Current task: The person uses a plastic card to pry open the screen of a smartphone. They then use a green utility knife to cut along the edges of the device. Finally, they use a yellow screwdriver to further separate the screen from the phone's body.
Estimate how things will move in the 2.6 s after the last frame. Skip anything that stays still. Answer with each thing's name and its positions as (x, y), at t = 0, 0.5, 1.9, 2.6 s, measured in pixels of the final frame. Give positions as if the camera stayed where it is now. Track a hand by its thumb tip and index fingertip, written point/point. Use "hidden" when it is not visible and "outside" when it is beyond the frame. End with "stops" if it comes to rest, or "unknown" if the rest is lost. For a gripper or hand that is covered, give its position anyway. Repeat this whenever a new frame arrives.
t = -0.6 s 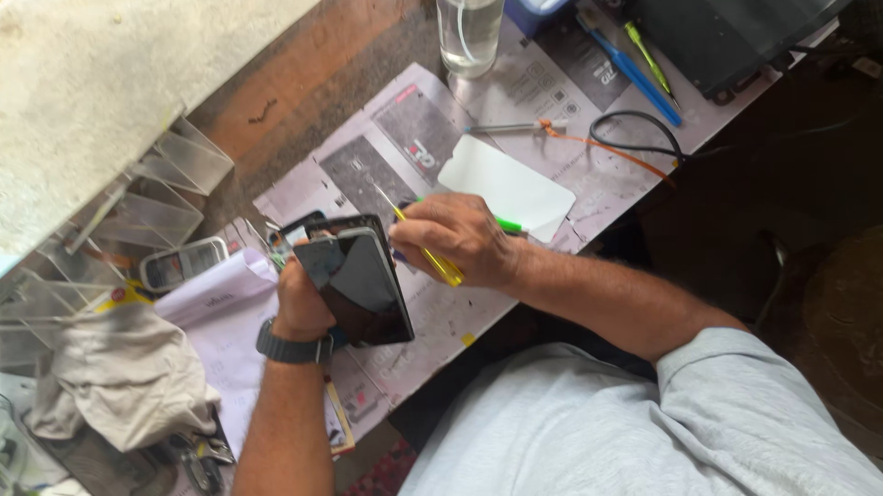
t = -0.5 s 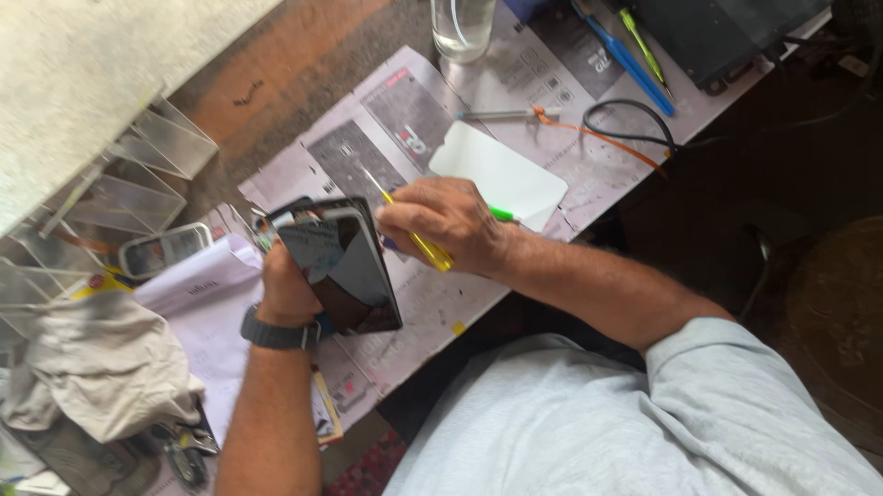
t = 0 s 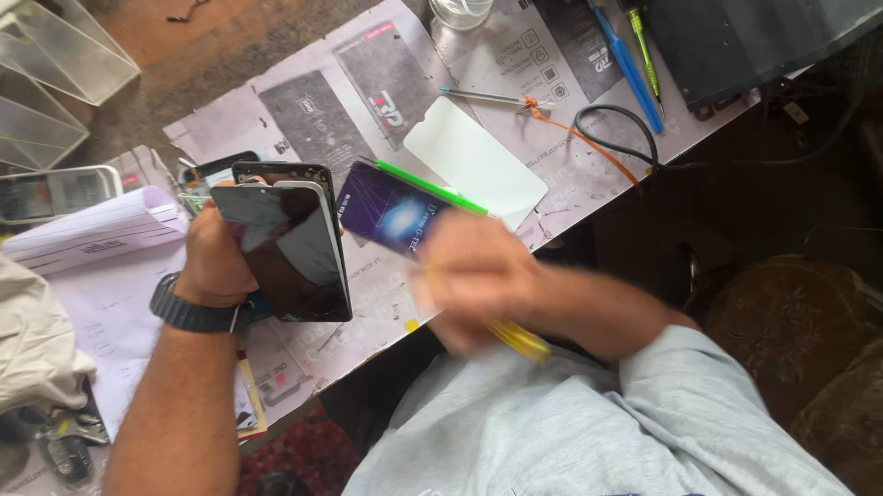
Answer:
black smartphone with loose screen: (287, 244) (275, 224) (323, 273) (231, 279)
yellow screwdriver: (490, 324) hidden hidden (423, 284)
left hand: (232, 198)/(281, 184) (218, 175)/(264, 173) (291, 233)/(312, 250) (141, 256)/(231, 217)
right hand: (426, 321)/(424, 300) (459, 300)/(463, 297) (466, 314)/(493, 307) (416, 310)/(421, 243)

